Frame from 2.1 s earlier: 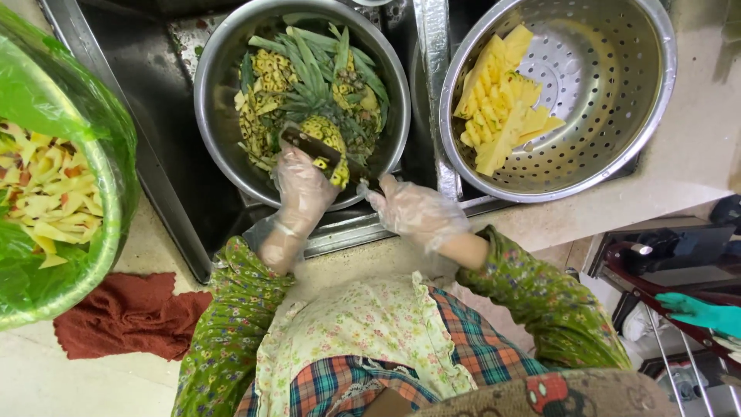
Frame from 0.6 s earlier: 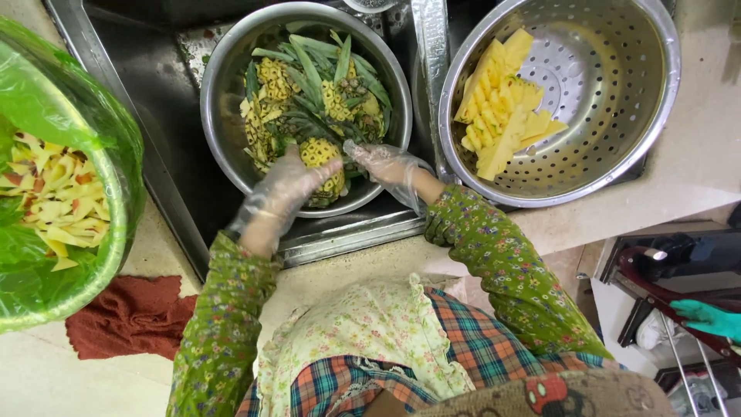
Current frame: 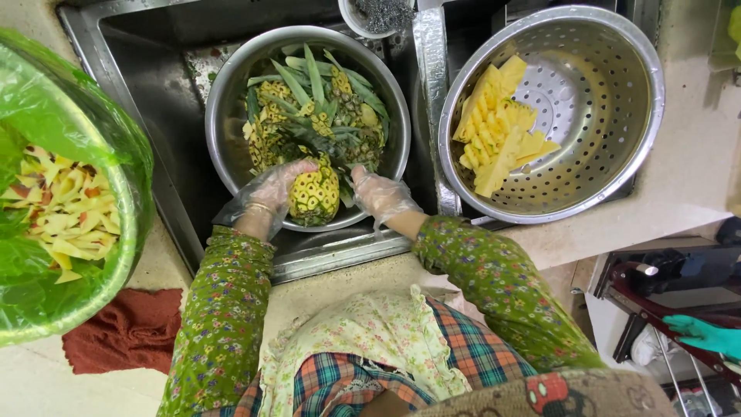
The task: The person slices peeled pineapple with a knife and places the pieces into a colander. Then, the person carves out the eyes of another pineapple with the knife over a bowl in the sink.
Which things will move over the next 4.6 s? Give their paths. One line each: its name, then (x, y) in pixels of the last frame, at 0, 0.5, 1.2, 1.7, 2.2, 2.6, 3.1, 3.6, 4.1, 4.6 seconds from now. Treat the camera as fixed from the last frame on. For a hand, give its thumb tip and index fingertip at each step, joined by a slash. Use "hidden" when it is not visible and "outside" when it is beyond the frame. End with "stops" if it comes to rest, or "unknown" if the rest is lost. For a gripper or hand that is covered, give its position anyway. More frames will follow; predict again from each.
partly peeled whole pineapple: (314, 191) (321, 181) (316, 170) (312, 179) (324, 182) (318, 197) (318, 193) (328, 187) (312, 194) (310, 195)
dark-bladed kitchen knife: hidden hidden hidden (369, 177) (362, 176) (356, 175) (349, 172) (341, 168) (333, 164) (350, 176)
left hand: (305, 166)/(318, 168) (303, 153)/(318, 153) (293, 142)/(312, 143) (289, 141)/(307, 144) (298, 149)/(309, 151) (309, 163)/(320, 165) (298, 163)/(322, 160) (303, 158)/(322, 161) (298, 160)/(313, 161) (298, 162)/(329, 164)
right hand: (362, 192)/(364, 181) (362, 170)/(364, 167) (380, 181)/(386, 175) (413, 190)/(372, 182) (346, 170)/(352, 158) (399, 184)/(367, 181) (339, 168)/(355, 160) (368, 170)/(364, 163) (377, 204)/(390, 200) (371, 196)/(383, 191)

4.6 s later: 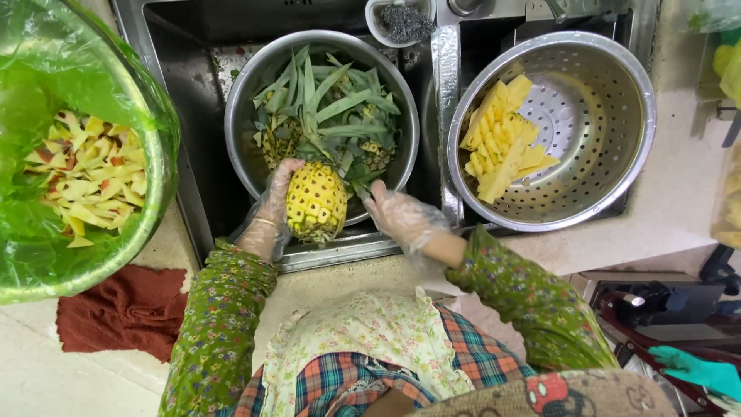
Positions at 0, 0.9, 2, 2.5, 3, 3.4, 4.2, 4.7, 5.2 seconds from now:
partly peeled whole pineapple: (316, 200) (311, 212) (325, 182) (325, 183) (323, 189) (329, 160) (322, 194) (326, 193) (324, 208)
dark-bladed kitchen knife: (354, 185) (361, 194) hidden hidden hidden (383, 166) (371, 180) (351, 196) (309, 176)
left hand: (307, 168)/(335, 172) (309, 170)/(333, 179) (331, 164)/(324, 158) (342, 154)/(332, 152) (341, 167)/(336, 161) (341, 171)/(324, 118) (316, 193)/(309, 149) (317, 198)/(308, 153) (322, 196)/(335, 192)
right hand: (375, 206)/(386, 201) (398, 204)/(372, 194) (362, 156)/(372, 155) (378, 170)/(384, 163) (355, 158)/(362, 154) (382, 180)/(398, 186) (379, 204)/(368, 181) (393, 223)/(406, 212) (351, 199)/(366, 186)

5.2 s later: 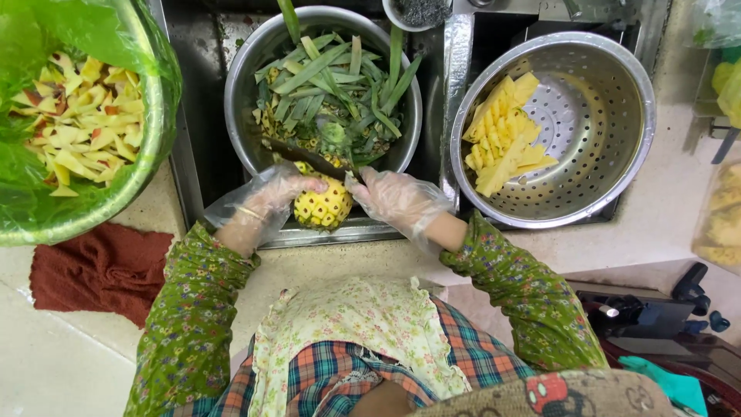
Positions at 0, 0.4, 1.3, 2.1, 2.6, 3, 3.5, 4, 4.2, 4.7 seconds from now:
dark-bladed kitchen knife: (313, 160) (344, 180) (321, 155) (330, 175) (333, 181) (335, 141) (343, 174) (330, 180) (326, 161) (325, 156)
left hand: (324, 182)/(335, 180) (321, 187)/(325, 165) (342, 181)/(343, 178) (321, 190)/(326, 159) (283, 141)/(324, 147) (310, 163)/(322, 154) (316, 177)/(321, 163) (324, 185)/(320, 141) (326, 174)/(331, 158) (320, 173)/(327, 173)
right hand: (354, 188)/(369, 176) (400, 206)/(381, 192) (387, 193)/(371, 175) (373, 203)/(381, 177) (377, 209)/(387, 181) (366, 187)/(355, 176) (383, 205)/(393, 172) (382, 212)/(385, 180) (385, 197)/(368, 175) (380, 174)/(368, 174)

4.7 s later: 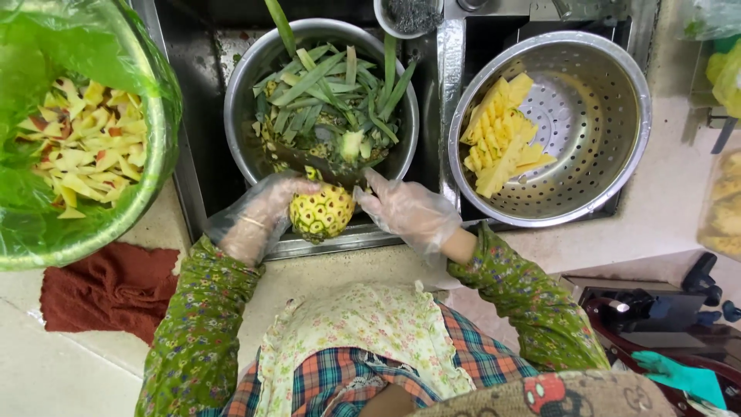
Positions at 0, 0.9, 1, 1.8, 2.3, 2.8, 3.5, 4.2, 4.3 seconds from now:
partly peeled whole pineapple: (321, 205) (321, 202) (321, 200) (324, 197) (321, 203) (318, 192) (326, 143) (343, 129) (341, 129)
dark-bladed kitchen knife: (321, 166) (320, 164) (310, 151) (322, 146) (310, 160) (338, 182) (380, 162) (379, 147) (378, 136)
left hand: (318, 182)/(325, 181) (315, 187)/(320, 173) (314, 185)/(322, 169) (314, 182)/(323, 170) (315, 183)/(323, 182) (318, 184)/(318, 143) (299, 113)/(317, 120) (328, 135)/(342, 95) (336, 145)/(343, 94)
right hand: (376, 181)/(365, 181) (371, 198)/(369, 173) (373, 187)/(359, 169) (376, 197)/(376, 170) (374, 201)/(363, 186) (382, 215)/(387, 181) (365, 173)/(384, 142) (392, 177)/(393, 163) (394, 165)/(395, 158)

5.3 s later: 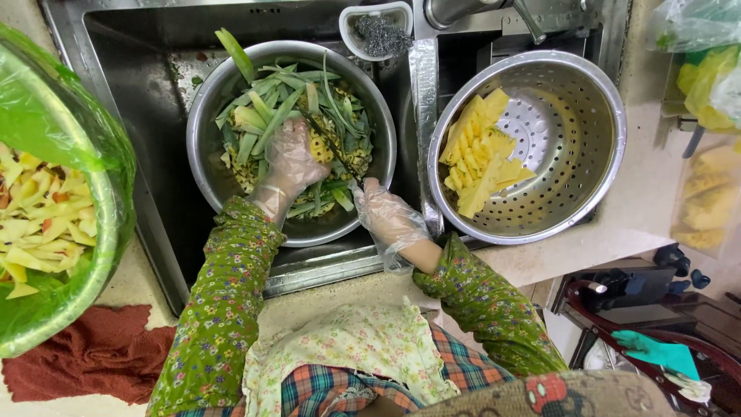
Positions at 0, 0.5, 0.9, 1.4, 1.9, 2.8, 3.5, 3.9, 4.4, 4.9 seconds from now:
partly peeled whole pineapple: (315, 145) (317, 139) (317, 138) (321, 134) (319, 169) (286, 211) (284, 214) (308, 221) (272, 196) (293, 225)
dark-bladed kitchen knife: (337, 151) (336, 146) (345, 158) (347, 146) (327, 154) (270, 178) (299, 187) (311, 142) (314, 208) (306, 197)
left hand: (333, 166)/(298, 114) (330, 166)/(301, 109) (331, 164)/(303, 104) (333, 163)/(302, 102) (327, 209)/(311, 133) (299, 237)/(274, 168) (276, 239)/(270, 172) (283, 236)/(285, 170) (276, 222)/(245, 160) (285, 241)/(278, 178)
right hand: (361, 197)/(369, 196) (346, 167)/(358, 172) (361, 180)/(370, 186) (347, 160)/(360, 175) (345, 181)/(361, 180) (355, 231)/(338, 209) (370, 213)/(343, 200) (349, 198)/(322, 212) (366, 255)/(372, 215) (365, 236)/(344, 214)

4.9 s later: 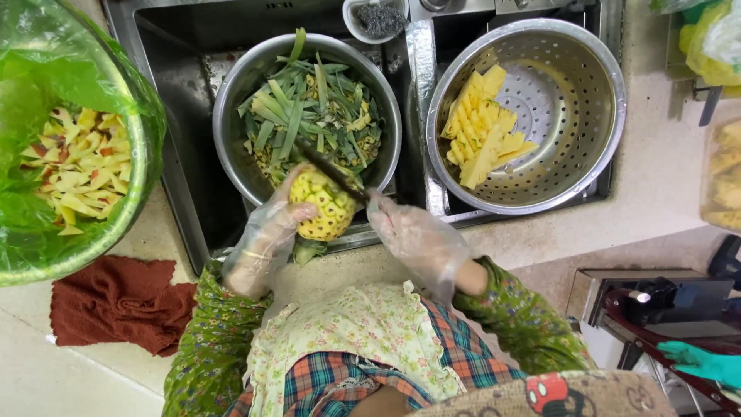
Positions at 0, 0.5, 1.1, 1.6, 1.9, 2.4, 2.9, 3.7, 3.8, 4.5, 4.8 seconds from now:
partly peeled whole pineapple: (321, 204) (329, 206) (311, 191) (312, 181) (309, 178) (321, 197) (315, 190) (314, 185) (312, 185) (319, 163) (318, 171)
dark-bladed kitchen knife: (332, 174) (333, 162) (333, 148) (302, 154) (313, 131) (331, 148) (348, 162) (309, 135) (302, 131) (323, 169) (317, 122)
left hand: (312, 212)/(309, 165) (304, 208)/(326, 169) (296, 197)/(293, 160) (295, 194)/(292, 158) (294, 191)/(293, 160) (289, 186)/(317, 164) (318, 201)/(303, 149) (291, 191)/(307, 165) (290, 183)/(302, 167) (317, 204)/(319, 181) (322, 211)/(310, 175)
right hand: (387, 214)/(367, 189) (403, 185)/(365, 183) (364, 231)/(361, 185) (347, 204)/(360, 162) (381, 181)/(351, 160) (380, 170)/(348, 173) (378, 202)/(369, 173) (362, 200)/(352, 169) (358, 195)/(362, 165) (361, 214)/(376, 174) (375, 189)/(347, 156)

